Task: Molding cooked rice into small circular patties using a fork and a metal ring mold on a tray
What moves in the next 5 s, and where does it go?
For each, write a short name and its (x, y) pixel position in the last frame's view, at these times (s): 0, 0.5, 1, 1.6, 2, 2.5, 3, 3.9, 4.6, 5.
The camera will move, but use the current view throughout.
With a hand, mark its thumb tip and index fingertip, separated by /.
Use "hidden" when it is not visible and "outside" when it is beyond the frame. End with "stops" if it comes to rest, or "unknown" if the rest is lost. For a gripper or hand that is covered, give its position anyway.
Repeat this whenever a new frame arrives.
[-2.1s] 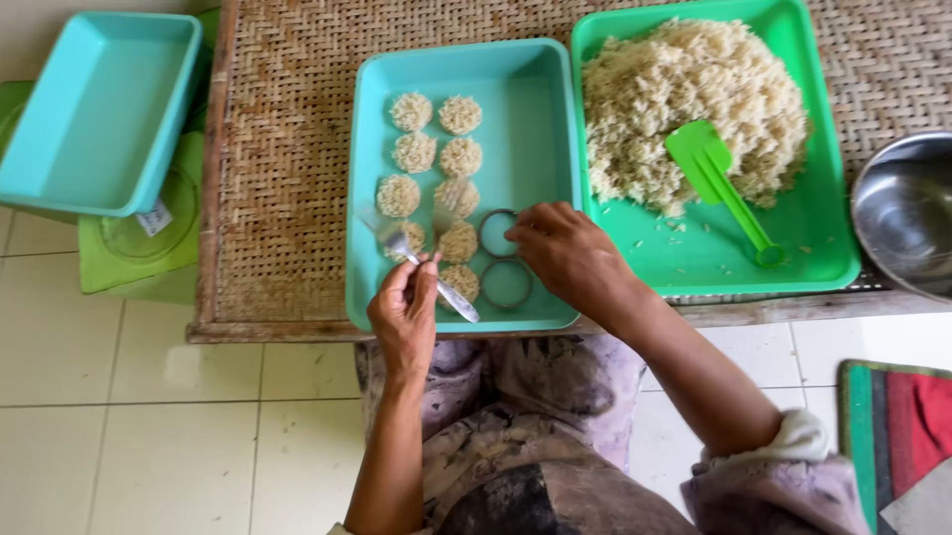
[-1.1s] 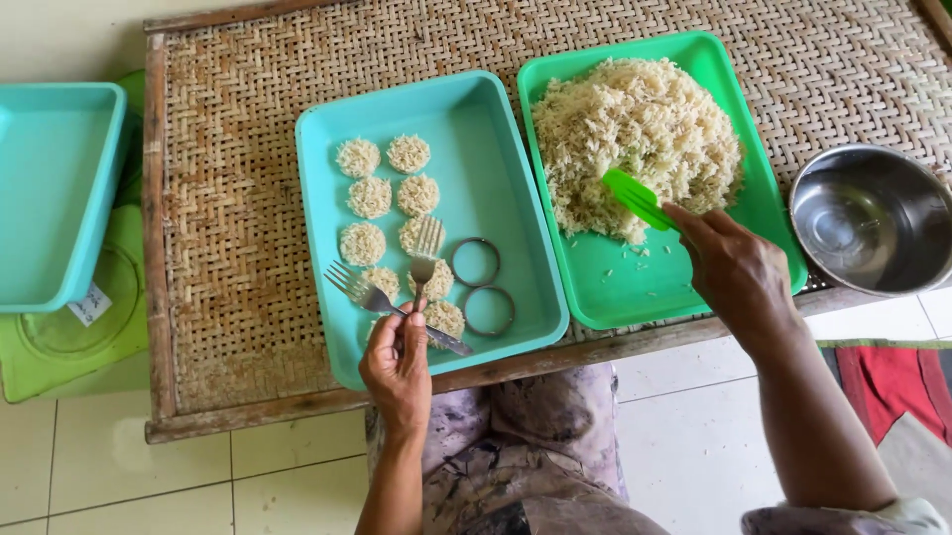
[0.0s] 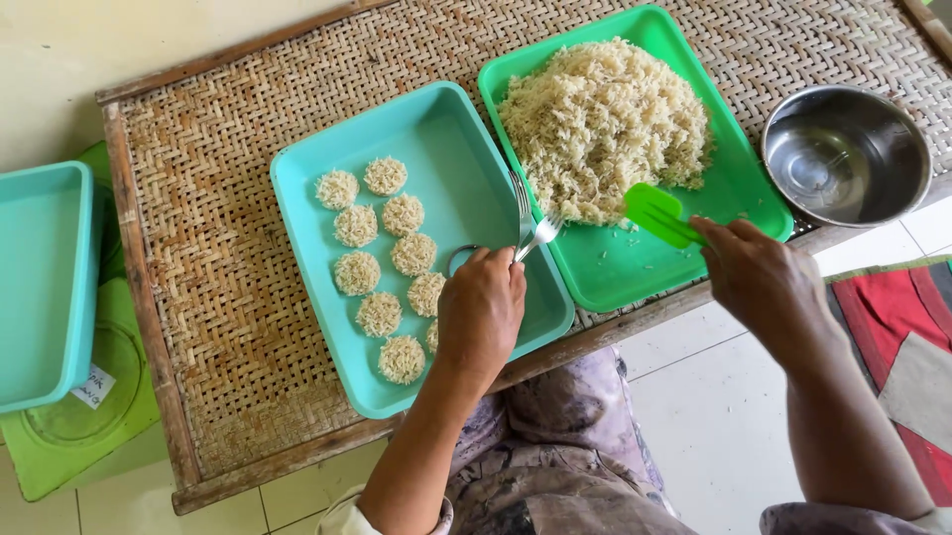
green plastic spatula: (690, 233) (665, 240) (680, 245) (685, 251) (700, 255) (575, 296) (535, 294) (541, 284) (531, 291) (663, 217)
silver metal fork: (521, 244) (551, 248) (566, 240) (554, 250) (524, 264) (412, 346) (448, 329) (439, 331) (430, 333) (439, 329)
silver metal fork: (519, 256) (542, 264) (563, 256) (554, 262) (538, 266) (422, 339) (453, 341) (448, 338) (435, 338) (450, 331)
left hand: (517, 267)/(510, 262) (540, 273)/(530, 279) (557, 269)/(548, 279) (550, 272)/(537, 295) (533, 282)/(530, 274) (420, 358)/(414, 343) (450, 357)/(440, 371) (442, 358)/(438, 365) (437, 355)/(433, 364) (447, 354)/(440, 351)
right hand: (709, 247)/(700, 217) (678, 253)/(664, 230) (703, 269)/(686, 238) (719, 276)/(697, 243) (726, 280)/(706, 250) (611, 303)/(581, 287) (572, 297)/(544, 272) (588, 281)/(552, 260) (576, 290)/(541, 274) (695, 239)/(675, 207)

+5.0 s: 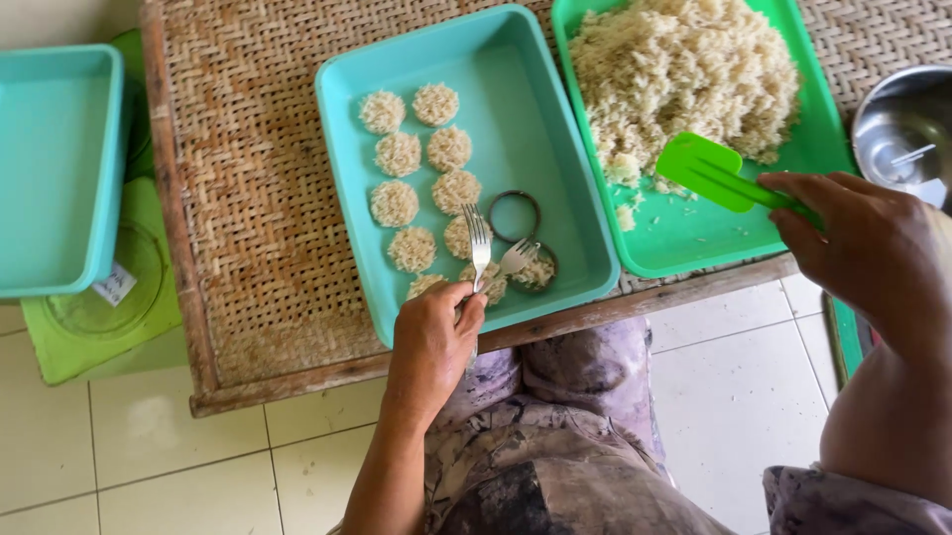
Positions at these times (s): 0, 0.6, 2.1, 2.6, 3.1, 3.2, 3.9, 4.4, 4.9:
green plastic spatula: (748, 189) (798, 202) (743, 196) (723, 200) (579, 215) (574, 213) (726, 185) (753, 193) (753, 193)
silver metal fork: (479, 278) (542, 246) (608, 163) (543, 178) (460, 241) (468, 240) (450, 244) (491, 227) (724, 180)
silver metal fork: (489, 281) (553, 247) (609, 172) (554, 182) (467, 236) (476, 238) (458, 237) (507, 220) (484, 251)
left hand: (485, 304)/(476, 300) (546, 266)/(539, 265) (601, 184)/(592, 177) (552, 194)/(547, 191) (466, 258)/(462, 243) (476, 255)/(469, 247) (459, 258)/(452, 246) (508, 243)/(506, 222) (474, 267)/(481, 247)
right hand: (774, 218)/(760, 181) (823, 219)/(803, 195) (734, 227)/(723, 188) (730, 230)/(719, 193) (599, 230)/(585, 200) (602, 224)/(578, 207) (750, 216)/(742, 174) (538, 315)/(525, 279) (751, 178)/(745, 175)

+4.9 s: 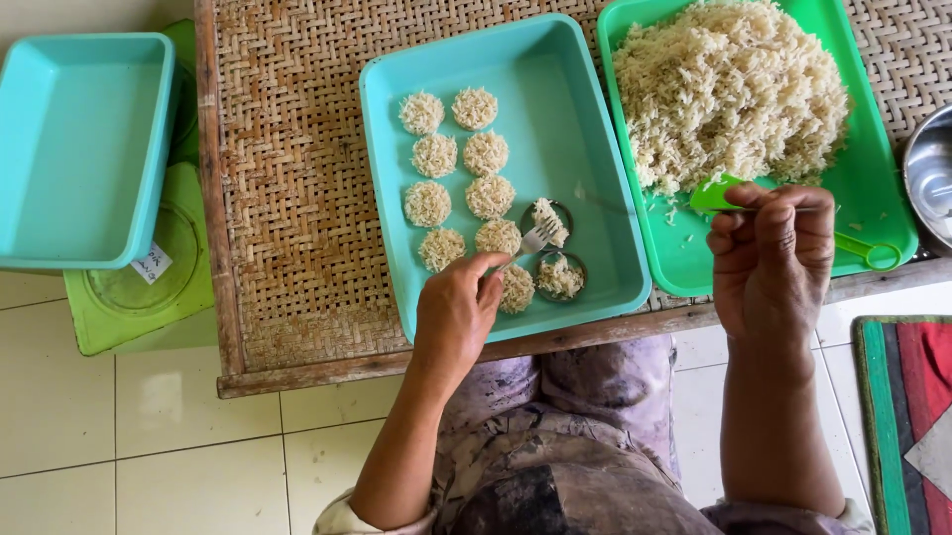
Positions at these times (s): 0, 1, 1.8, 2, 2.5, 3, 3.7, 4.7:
silver metal fork: (759, 208) (602, 212) (595, 224) (597, 225) (594, 214) (597, 224) (769, 184) (801, 191)
silver metal fork: (507, 262) (496, 250) (499, 251) (504, 252) (507, 254) (502, 251) (556, 219) (636, 177)
left hand: (496, 277)/(504, 258) (487, 266)/(495, 248) (495, 266)/(502, 250) (495, 267)/(504, 251) (496, 269)/(505, 253) (493, 266)/(500, 251) (546, 226)/(551, 210) (629, 187)/(633, 174)
right hand: (788, 207)/(781, 204) (629, 220)/(618, 220) (630, 235)/(616, 237) (634, 231)/(623, 237) (628, 225)/(616, 227) (634, 235)/(624, 240) (804, 203)/(811, 195) (855, 215)/(868, 205)

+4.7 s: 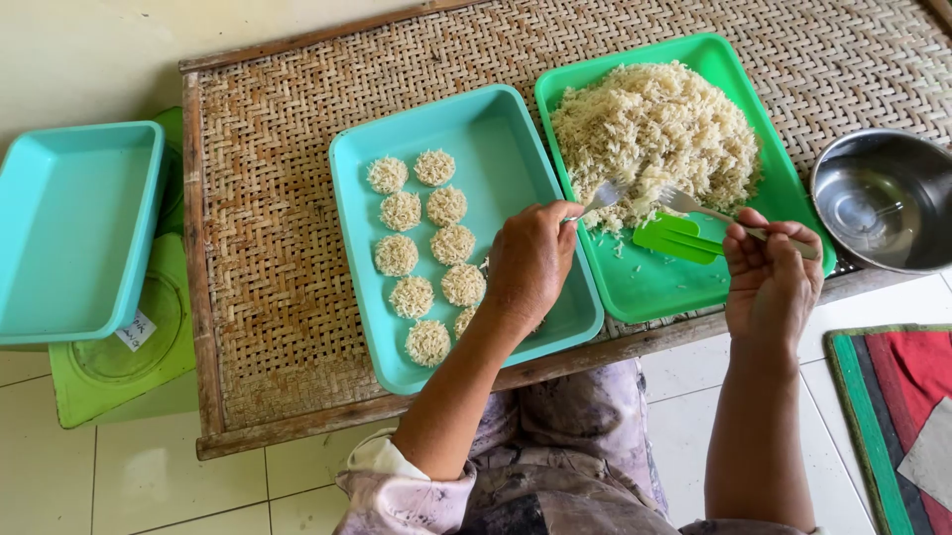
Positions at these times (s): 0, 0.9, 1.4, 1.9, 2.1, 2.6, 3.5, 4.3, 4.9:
silver metal fork: (729, 220) (604, 136) (476, 136) (478, 118) (472, 120) (471, 125) (459, 140) (453, 151) (450, 126)
silver metal fork: (577, 217) (391, 179) (390, 188) (395, 187) (375, 180) (375, 197) (380, 209) (379, 206) (374, 190)
left hand: (571, 226)/(574, 215) (390, 193)/(396, 176) (387, 200)/(394, 187) (392, 198)/(393, 184) (375, 197)/(374, 179) (376, 208)/(376, 195) (377, 222)/(383, 208) (377, 217)/(383, 203) (377, 200)/(383, 192)
right hand: (777, 238)/(786, 228) (656, 132)/(664, 124) (502, 121)/(496, 116) (506, 107)/(498, 100) (503, 104)/(497, 100) (499, 107)/(497, 105) (489, 126)/(475, 127) (471, 145)/(454, 147) (469, 118)/(453, 118)

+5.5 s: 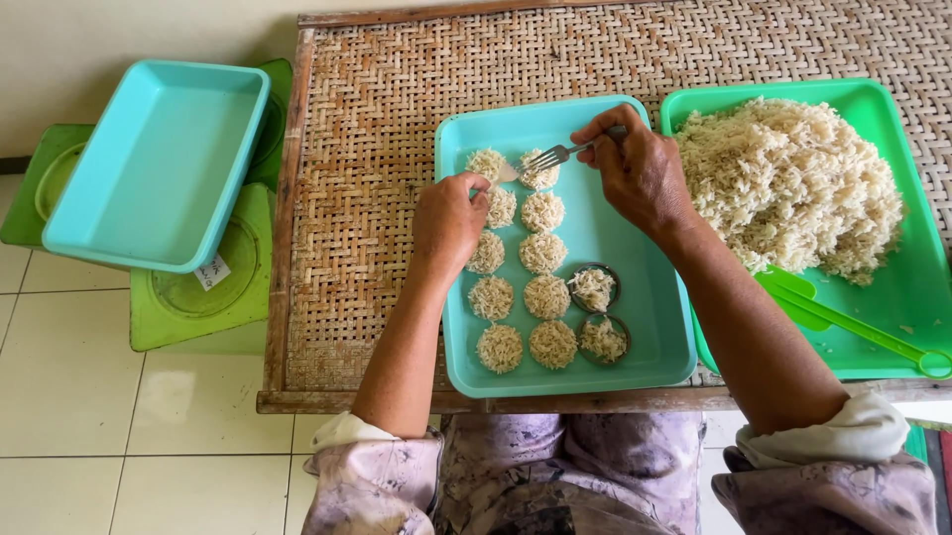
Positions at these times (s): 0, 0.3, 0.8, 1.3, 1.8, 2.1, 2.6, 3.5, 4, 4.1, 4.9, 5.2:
silver metal fork: (579, 147) (581, 141) (585, 149) (586, 165) (612, 150) (594, 153) (591, 136) (662, 268) (651, 285) (661, 284) (648, 283) (633, 293)
silver metal fork: (483, 187) (494, 190) (488, 195) (485, 205) (493, 204) (507, 198) (482, 189) (521, 296) (550, 306) (552, 307) (511, 298) (506, 311)
left hand: (483, 197)/(485, 185) (492, 199)/(492, 187) (485, 204)/(487, 193) (485, 215)/(492, 205) (489, 215)/(497, 205) (507, 207)/(513, 198) (483, 198)/(485, 186) (518, 305)/(519, 291) (546, 319)/(551, 305) (544, 318)/(551, 306) (501, 309)/(507, 292) (495, 323)/(502, 305)
right hand: (605, 142)/(596, 139) (614, 129)/(601, 130) (617, 142)/(608, 139) (600, 162)/(585, 158) (630, 147)/(615, 144) (624, 148)/(606, 145) (621, 130)/(608, 131) (697, 262)/(693, 254) (680, 290)/(668, 289) (698, 289)/(687, 289) (679, 290)/(671, 295) (664, 299)/(653, 297)

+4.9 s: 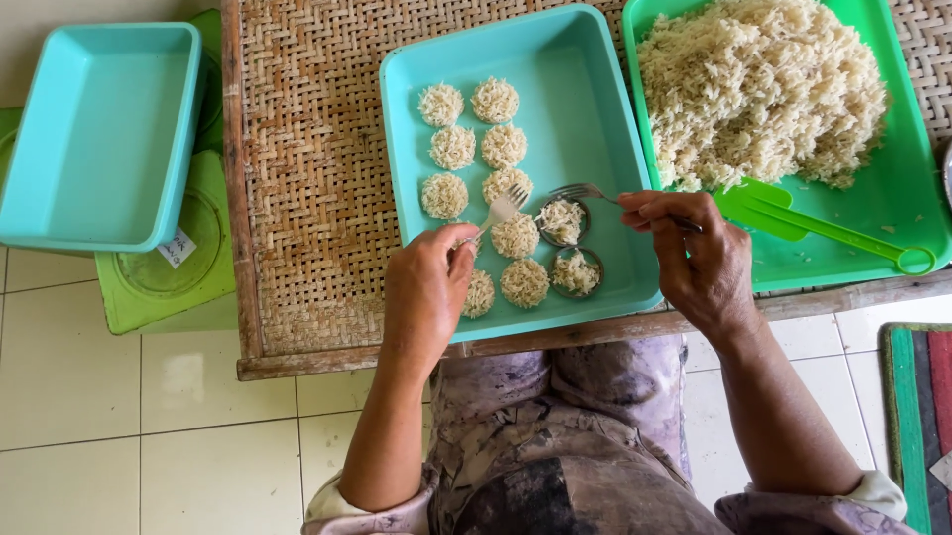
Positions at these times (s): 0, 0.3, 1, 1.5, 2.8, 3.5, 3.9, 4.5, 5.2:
silver metal fork: (620, 204) (606, 216) (650, 205) (640, 212) (633, 213) (606, 229) (612, 230) (614, 238) (607, 228)
silver metal fork: (476, 235) (472, 250) (503, 249) (508, 259) (518, 271) (500, 264) (501, 264) (502, 264) (506, 256)
left hand: (465, 248)/(472, 229) (461, 264)/(467, 244) (496, 261)/(497, 246) (501, 268)/(502, 252) (509, 284)/(517, 268) (494, 277)/(500, 262) (495, 279)/(501, 264) (497, 278)/(502, 259) (501, 270)/(507, 254)
right hand: (654, 208)/(645, 214) (639, 219)/(626, 219) (690, 207)/(694, 195) (678, 204)/(678, 196) (666, 208)/(650, 208) (636, 229)/(628, 230) (645, 229)/(633, 231) (648, 242)/(634, 244) (633, 228)/(623, 232)

